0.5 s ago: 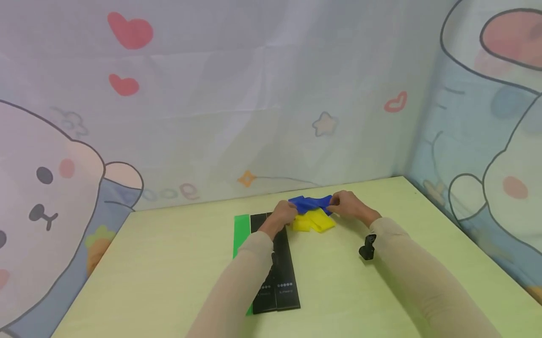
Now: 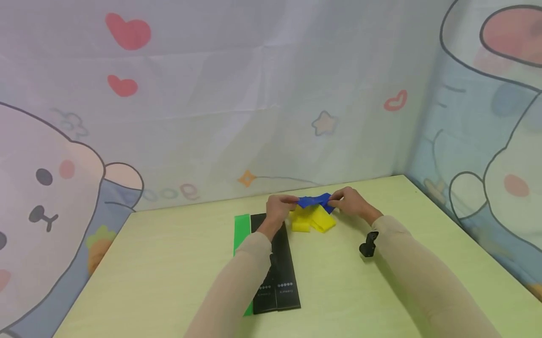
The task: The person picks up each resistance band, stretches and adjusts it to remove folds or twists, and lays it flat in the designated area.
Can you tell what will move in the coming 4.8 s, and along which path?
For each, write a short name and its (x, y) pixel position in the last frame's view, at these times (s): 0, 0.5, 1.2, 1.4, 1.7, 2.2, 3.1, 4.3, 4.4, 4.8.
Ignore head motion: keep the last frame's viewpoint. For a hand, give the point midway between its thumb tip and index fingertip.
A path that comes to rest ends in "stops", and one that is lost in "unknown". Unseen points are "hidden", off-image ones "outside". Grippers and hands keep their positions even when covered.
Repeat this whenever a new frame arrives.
blue resistance band: (314, 200) (316, 195) (316, 197) (313, 197) (310, 194) (308, 193) (307, 199) (298, 199) (298, 200) (298, 204)
left hand: (294, 201) (288, 188) (286, 186) (284, 187) (279, 181) (272, 174) (272, 178) (259, 168) stops
right hand: (323, 202) (329, 195) (327, 204) (327, 206) (331, 198) (331, 193) (327, 200) (325, 214) (325, 217) (324, 224)

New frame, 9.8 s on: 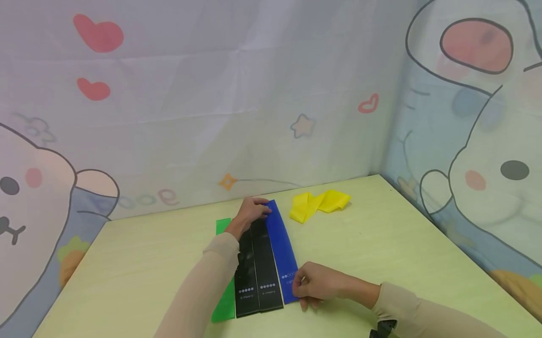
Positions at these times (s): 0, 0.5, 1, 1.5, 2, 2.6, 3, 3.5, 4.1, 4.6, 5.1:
left hand: (267, 203) (269, 205) (271, 205) (272, 207) (269, 205) (270, 206) (271, 205) (271, 204) (277, 201) (285, 204) (289, 209)
right hand: (292, 287) (292, 288) (292, 289) (292, 289) (292, 289) (293, 289) (294, 291) (293, 286) (297, 265) (307, 243) (329, 220)

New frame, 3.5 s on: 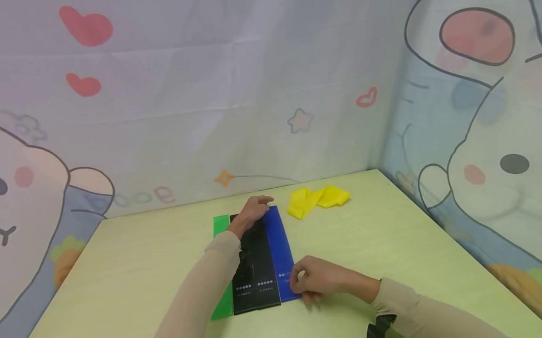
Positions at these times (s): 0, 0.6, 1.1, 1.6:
left hand: (268, 201) (274, 197) (283, 201) (286, 206)
right hand: (290, 283) (295, 262) (304, 240) (327, 216)

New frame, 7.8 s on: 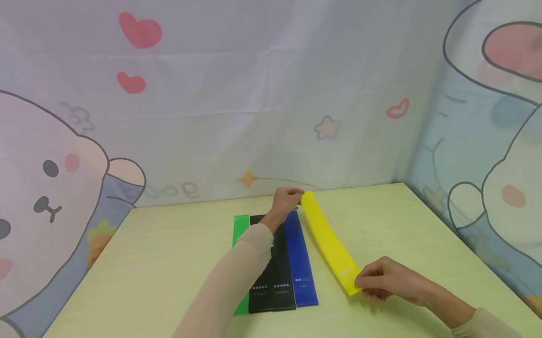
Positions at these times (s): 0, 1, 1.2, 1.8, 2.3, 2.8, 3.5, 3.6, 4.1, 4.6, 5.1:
yellow resistance band: (329, 243) (324, 247) (322, 247) (319, 248) stops
left hand: (299, 193) (306, 199) (307, 199) (305, 201) (301, 205) stops
right hand: (350, 279) (332, 290) (329, 290) stops

